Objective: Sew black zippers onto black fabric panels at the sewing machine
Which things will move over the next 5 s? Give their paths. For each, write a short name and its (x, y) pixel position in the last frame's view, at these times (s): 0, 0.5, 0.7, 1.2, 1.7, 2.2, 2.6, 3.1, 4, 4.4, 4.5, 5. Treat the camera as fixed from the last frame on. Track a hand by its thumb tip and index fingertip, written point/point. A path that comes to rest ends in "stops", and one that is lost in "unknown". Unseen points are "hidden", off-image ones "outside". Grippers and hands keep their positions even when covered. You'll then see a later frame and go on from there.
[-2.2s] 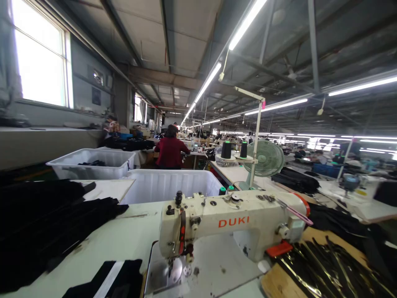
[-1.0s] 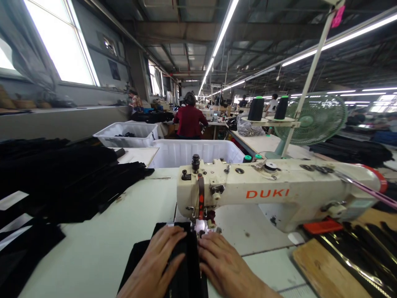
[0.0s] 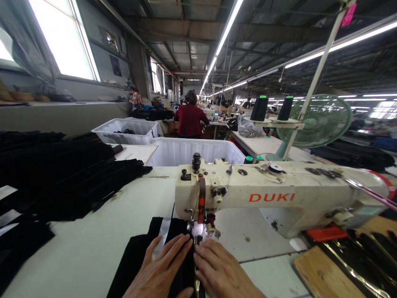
black fabric panel with white label and flap: (155, 264) (153, 263) (154, 258) (156, 254) (155, 264) outside outside outside outside (151, 278) (153, 268) (158, 246)
black zipper with gold teeth: (198, 273) (197, 271) (197, 265) (197, 260) (198, 272) outside (224, 293) outside outside (196, 273) (197, 261) (196, 251)
left hand: (185, 280)/(192, 243) (184, 283)/(194, 243) (185, 279)/(193, 240) (185, 270)/(193, 234) (184, 269)/(194, 234) outside outside/(170, 294) outside outside unknown
right hand: (194, 270)/(191, 255) (198, 261)/(191, 243) (195, 256)/(190, 238) (198, 248)/(193, 232) (203, 249)/(192, 234) outside outside outside outside (208, 257)/(189, 249) (205, 253)/(189, 243) (206, 240)/(202, 231)

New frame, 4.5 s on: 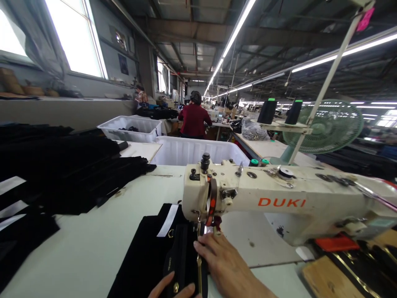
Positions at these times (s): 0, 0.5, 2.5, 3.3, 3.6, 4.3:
black fabric panel with white label and flap: (156, 269) (161, 246) (157, 262) (164, 226) (163, 223) (165, 212)
black zipper with gold teeth: (200, 265) (199, 255) hidden (198, 240) (198, 237) (200, 225)
right hand: (208, 257)/(192, 245) (209, 244)/(206, 234) unknown

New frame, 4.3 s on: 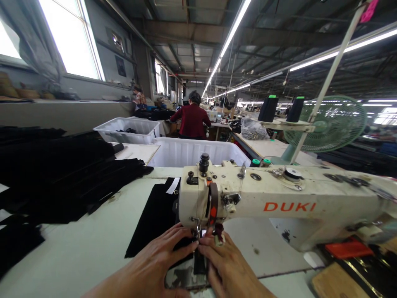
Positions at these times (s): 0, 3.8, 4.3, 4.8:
black fabric panel with white label and flap: (161, 218) (242, 281) (239, 273) (237, 263)
black zipper with gold teeth: (199, 232) (200, 284) (199, 279) (199, 272)
plain black fabric panel: hidden (152, 285) (152, 278) (154, 268)
left hand: outside/(195, 244) outside/(204, 282) outside/(206, 272) outside/(208, 263)
right hand: (213, 266)/(193, 251) outside/(197, 265) (200, 277)/(195, 252) (208, 266)/(198, 242)

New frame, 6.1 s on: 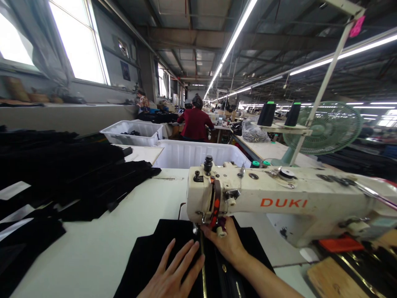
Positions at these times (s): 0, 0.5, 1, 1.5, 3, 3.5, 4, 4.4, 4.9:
black fabric panel with white label and flap: (239, 262) (240, 267) (241, 265) (240, 262) (239, 258) (239, 258) (239, 256) (239, 250) (238, 250)
black zipper with gold teeth: (203, 265) (204, 269) (204, 267) (203, 264) (202, 260) (203, 260) (203, 259) (203, 254) (203, 255)
plain black fabric panel: (161, 262) (162, 265) (164, 264) (165, 261) (166, 254) stops
left hand: (190, 284)/(207, 258) outside/(206, 258) (190, 291)/(205, 258) (187, 282)/(206, 258) (199, 282)/(205, 251) unknown
right hand: (202, 225)/(205, 232) (250, 206)/(245, 204) (205, 280)/(200, 255) (205, 278)/(202, 255) (207, 268)/(202, 252) (206, 267)/(202, 251) (207, 263)/(202, 250) (211, 248)/(200, 240) (211, 249)/(200, 239)

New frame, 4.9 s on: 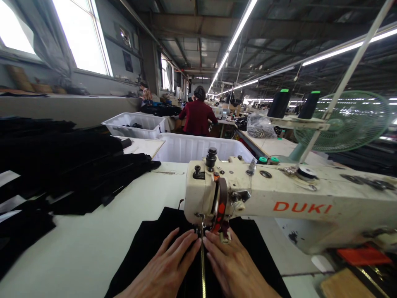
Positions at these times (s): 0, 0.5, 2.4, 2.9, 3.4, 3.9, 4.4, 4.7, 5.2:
black fabric panel with white label and flap: (243, 256) outside (247, 272) (240, 241) (235, 224) (235, 228) (235, 227) (233, 228) (231, 230)
black zipper with gold teeth: (203, 259) outside (203, 264) (202, 237) (202, 224) (201, 225) (202, 226) (200, 223) (199, 227)
plain black fabric panel: (161, 254) outside hidden (161, 238) (165, 218) (166, 220) stops
left hand: (184, 285)/(206, 242) outside unknown
right hand: (211, 254)/(199, 242) outside/(203, 283) outside (205, 270)/(200, 273) (203, 246)/(201, 240) (207, 241)/(204, 218) (210, 244)/(203, 228) (203, 244)/(199, 244) (203, 245)/(201, 242)

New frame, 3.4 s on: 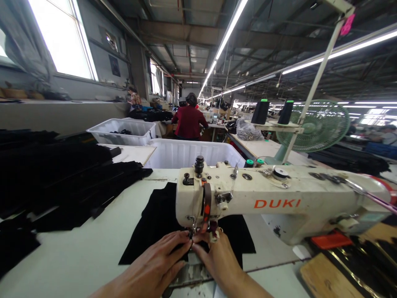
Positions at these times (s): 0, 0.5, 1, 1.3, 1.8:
left hand: (180, 264)/(193, 245) (181, 263)/(196, 246) (182, 260)/(195, 244) (183, 249)/(194, 242) (176, 258)/(198, 248)
right hand: (196, 248)/(194, 243) (200, 243)/(197, 221) (203, 245)/(196, 231) (196, 246)/(192, 246) (196, 247)/(194, 244)

